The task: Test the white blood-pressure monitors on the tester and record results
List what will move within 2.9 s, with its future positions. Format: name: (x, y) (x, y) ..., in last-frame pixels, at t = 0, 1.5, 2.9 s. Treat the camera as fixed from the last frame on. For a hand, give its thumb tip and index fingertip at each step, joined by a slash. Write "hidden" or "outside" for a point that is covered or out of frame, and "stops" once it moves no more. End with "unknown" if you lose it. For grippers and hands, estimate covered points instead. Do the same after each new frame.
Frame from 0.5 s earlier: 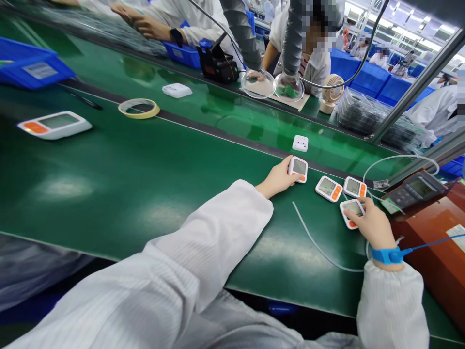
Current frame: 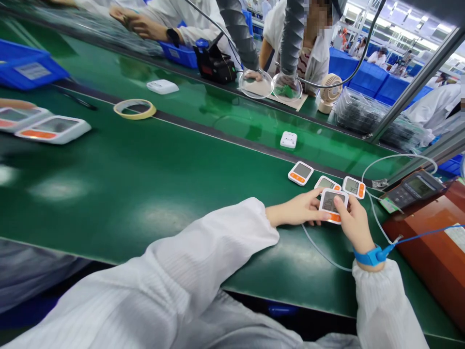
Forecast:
white and orange blood-pressure monitor: (333, 205) (286, 164) (279, 163)
white and orange blood-pressure monitor: (327, 184) (327, 189) (315, 192)
branched translucent air tubing: (331, 257) (331, 257) (325, 239)
left hand: (330, 215)/(333, 191) (281, 163)/(283, 164) (321, 201)/(320, 192)
right hand: (335, 198)/(334, 200) (323, 198)/(335, 179) (323, 199)/(317, 205)

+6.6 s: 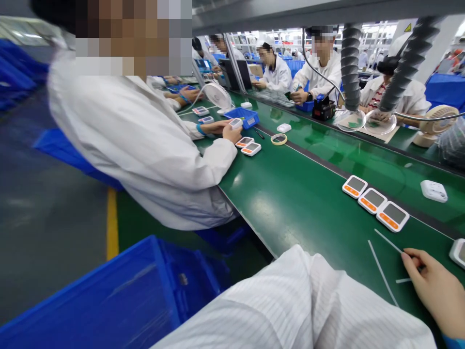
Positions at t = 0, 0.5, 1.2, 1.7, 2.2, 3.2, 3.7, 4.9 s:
white and orange blood-pressure monitor: (458, 252) (458, 252) (458, 252) outside (438, 244) (408, 244) (400, 214) (339, 172)
branched translucent air tubing: (392, 262) (392, 262) (410, 290) (418, 301) (417, 307) (405, 305) (384, 277) (384, 277)
right hand: (403, 256)/(404, 258) (404, 256)/(404, 258) (441, 252)/(443, 244) (446, 249)/outside (423, 252)/(452, 239) (419, 253)/(411, 261) (417, 247)/(414, 246) (397, 251)/(393, 249)

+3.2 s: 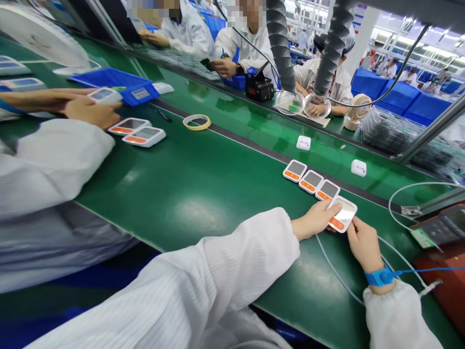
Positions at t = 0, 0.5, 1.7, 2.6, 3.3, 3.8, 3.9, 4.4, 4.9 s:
white and orange blood-pressure monitor: (311, 180) (311, 180) (311, 180) (311, 180) (311, 179) (324, 150) (319, 146) (304, 136) (304, 136)
white and orange blood-pressure monitor: (294, 171) (294, 171) (294, 171) (294, 171) (294, 171) (294, 171) (294, 171) (305, 173) hidden
white and orange blood-pressure monitor: (341, 214) (333, 192) (282, 160) (282, 160) (279, 158) (279, 158) (278, 158) (286, 165) (295, 165)
branched translucent air tubing: (341, 264) (325, 245) stops
left hand: (345, 205)/(344, 210) (340, 198)/(337, 189) (279, 156)/(279, 155) (281, 154)/(284, 156) (277, 152)/(280, 154) (273, 150)/(276, 151) (274, 150)/(277, 152) (280, 153)/(282, 156) (287, 157)/(290, 161)
right hand: (347, 220)/(344, 228) (346, 215)/(346, 214) (333, 223)/(331, 222) (338, 225)/(337, 219) (320, 193)/(318, 179) (327, 158)/(327, 151) (322, 156)/(324, 148) (277, 185)/(287, 168) (302, 178)/(299, 167)

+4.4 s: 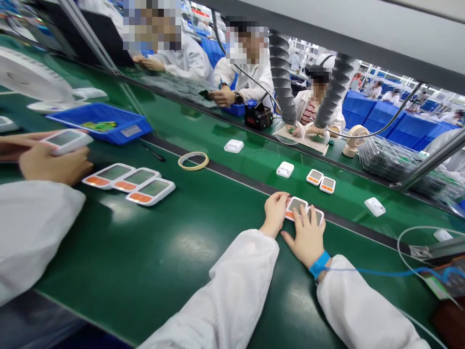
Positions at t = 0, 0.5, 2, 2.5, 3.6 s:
white and orange blood-pressure monitor: (315, 216) hidden (304, 172) stops
white and orange blood-pressure monitor: (295, 208) (304, 207) (294, 165) stops
left hand: (287, 194)/(288, 195) (295, 198)/(297, 200) (303, 209)/(301, 210) (319, 206)/(317, 209) (457, 236)/outside
right hand: (285, 229)/(294, 207) (310, 218)/(306, 205) (415, 217)/(412, 194) outside (453, 345)/(432, 313)

